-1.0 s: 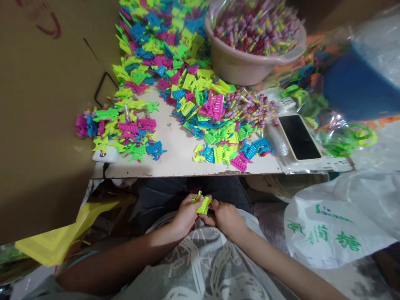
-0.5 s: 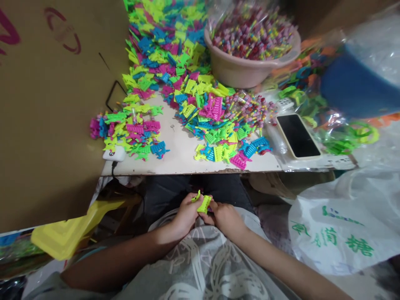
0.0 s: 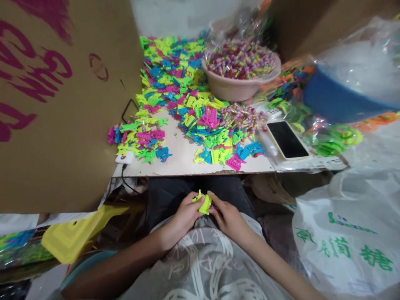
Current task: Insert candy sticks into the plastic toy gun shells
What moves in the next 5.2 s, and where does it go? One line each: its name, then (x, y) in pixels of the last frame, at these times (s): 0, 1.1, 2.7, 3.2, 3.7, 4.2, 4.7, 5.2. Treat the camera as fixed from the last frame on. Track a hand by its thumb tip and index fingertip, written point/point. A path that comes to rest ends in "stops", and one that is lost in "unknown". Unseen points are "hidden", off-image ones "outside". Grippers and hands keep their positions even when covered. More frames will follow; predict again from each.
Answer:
yellow toy gun shell: (204, 203) (213, 198) hidden hidden hidden hidden hidden hidden
wrapped candy stick: (212, 208) (220, 201) hidden hidden hidden hidden hidden hidden
yellow toy gun shell: hidden hidden hidden (189, 119) (194, 140) (190, 148) (200, 154) (201, 158)
left hand: (208, 198)/(203, 199) (223, 195)/(211, 194) (187, 127)/(186, 122) (190, 121)/(190, 123) (190, 136)/(187, 138) (192, 144)/(186, 149) (206, 150)/(197, 152) (208, 155)/(202, 153)
right hand: (210, 210)/(206, 193) (217, 201)/(212, 188) unknown

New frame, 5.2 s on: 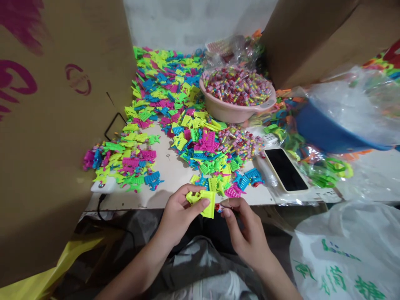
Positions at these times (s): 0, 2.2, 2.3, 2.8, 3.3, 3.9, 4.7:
blue toy gun shell: hidden hidden hidden (191, 159) (174, 162) (206, 198) (206, 208)
wrapped candy stick: hidden hidden hidden (247, 154) (267, 181) (228, 199) (231, 207)
left hand: (212, 201)/(203, 193) (174, 172)/(178, 165) (186, 171)/(186, 160) (194, 163)/(189, 153) (178, 166)/(166, 165) (212, 200)/(206, 193) (210, 209)/(207, 203)

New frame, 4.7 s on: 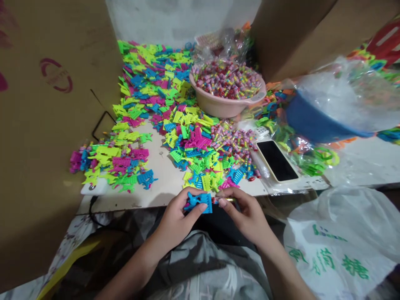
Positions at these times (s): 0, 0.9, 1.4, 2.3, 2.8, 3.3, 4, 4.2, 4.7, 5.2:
blue toy gun shell: (199, 203) (197, 211) (192, 209) (190, 227) (198, 240) (185, 242) (150, 207) (162, 204) (185, 212) (187, 215)
wrapped candy stick: (223, 200) (218, 213) (212, 211) (210, 226) (217, 230) (205, 232) (178, 201) (187, 201) (207, 213) (209, 216)
left hand: (204, 203)/(201, 198) (202, 208)/(196, 211) (201, 207)/(191, 208) (194, 228)/(196, 228) (192, 235)/(203, 244) (179, 236)/(191, 238) (164, 206)/(155, 206) (173, 203)/(163, 206) (192, 211)/(183, 209) (196, 215)/(189, 210)
right hand: (219, 199)/(218, 199) (214, 210)/(215, 217) (206, 207)/(210, 215) (213, 231)/(215, 240) (211, 241)/(211, 228) (217, 232)/(209, 236) (229, 193)/(228, 184) (233, 186)/(230, 179) (206, 218)/(198, 213) (206, 220)/(199, 215)

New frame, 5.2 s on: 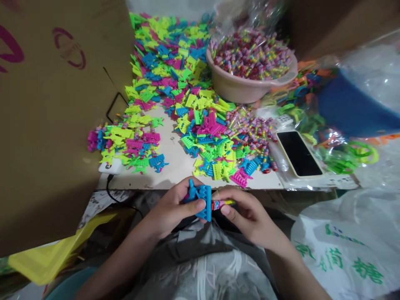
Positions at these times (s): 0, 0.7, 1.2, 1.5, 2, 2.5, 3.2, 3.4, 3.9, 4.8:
blue toy gun shell: (200, 200) (198, 200) (191, 199) (188, 198) (200, 194) (195, 197) (200, 198) (205, 201) (202, 200) (198, 202)
wrapped candy stick: (223, 203) (221, 205) (213, 200) (234, 209) hidden hidden hidden hidden hidden hidden
wrapped candy stick: hidden hidden hidden hidden hidden hidden (244, 189) (223, 204) (223, 201) (216, 205)
left hand: (211, 201)/(202, 195) (207, 202)/(196, 196) (199, 198)/(194, 195) (194, 198)/(191, 193) (209, 194)/(202, 191) (204, 197)/(194, 196) (206, 203)/(196, 197) (209, 204)/(199, 200) (211, 201)/(201, 198) (210, 204)/(201, 199)
right hand: (220, 207)/(212, 201) (216, 208)/(214, 206) (207, 201)/(204, 201) (233, 210)/(227, 209) (270, 202)/(270, 196) (265, 166)/(263, 156) (246, 191)/(244, 182) (226, 207)/(218, 204) (223, 206)/(220, 201) (217, 207)/(216, 208)

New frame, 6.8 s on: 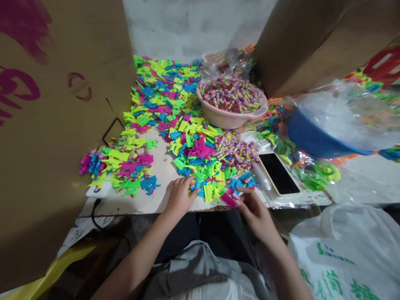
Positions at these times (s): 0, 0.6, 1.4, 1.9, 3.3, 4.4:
blue toy gun shell: (199, 191) (193, 201) (189, 213) (190, 217) (189, 227) (130, 171)
wrapped candy stick: (236, 196) (210, 203) (206, 216) (206, 223) (204, 231) (144, 165)
left hand: (197, 189)/(197, 180) (199, 198)/(195, 193) (198, 212)/(194, 205) (198, 219)/(194, 213) (200, 229)/(194, 223) (136, 172)/(138, 162)
right hand: (237, 199)/(236, 193) (211, 205)/(208, 205) (205, 219)/(205, 216) (206, 225)/(208, 228) (208, 233)/(207, 233) (242, 198)/(240, 189)

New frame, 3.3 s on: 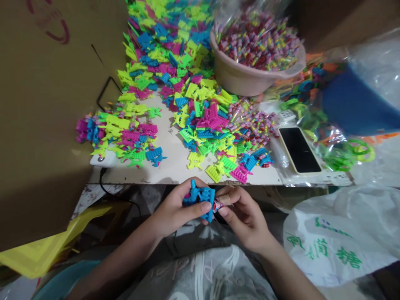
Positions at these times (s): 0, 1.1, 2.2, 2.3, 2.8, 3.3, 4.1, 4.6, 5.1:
blue toy gun shell: (202, 201) (131, 139) (146, 131) (143, 135) stops
wrapped candy stick: (218, 206) (147, 132) hidden hidden hidden hidden hidden hidden hidden
yellow toy gun shell: (196, 159) (196, 159) (196, 159) (196, 159) (197, 168) (203, 189) (203, 197) (120, 123) hidden
wrapped candy stick: hidden hidden (252, 165) (249, 167) (216, 183) (230, 192) (224, 201) hidden hidden
left hand: (215, 204)/(206, 196) (137, 140)/(139, 129) (154, 137)/(158, 132) (172, 145)/(176, 141) (197, 169)/(191, 162) (211, 189)/(210, 181) (210, 198)/(211, 196) (132, 131)/(134, 122) (152, 144)/(154, 138)
right hand: (222, 208)/(221, 208) (257, 174)/(256, 165) (252, 168)/(251, 165) (248, 170)/(245, 169) (217, 184)/(213, 185) (225, 194)/(225, 191) (219, 203)/(223, 208) (274, 163)/(269, 158) (257, 155)/(252, 151)

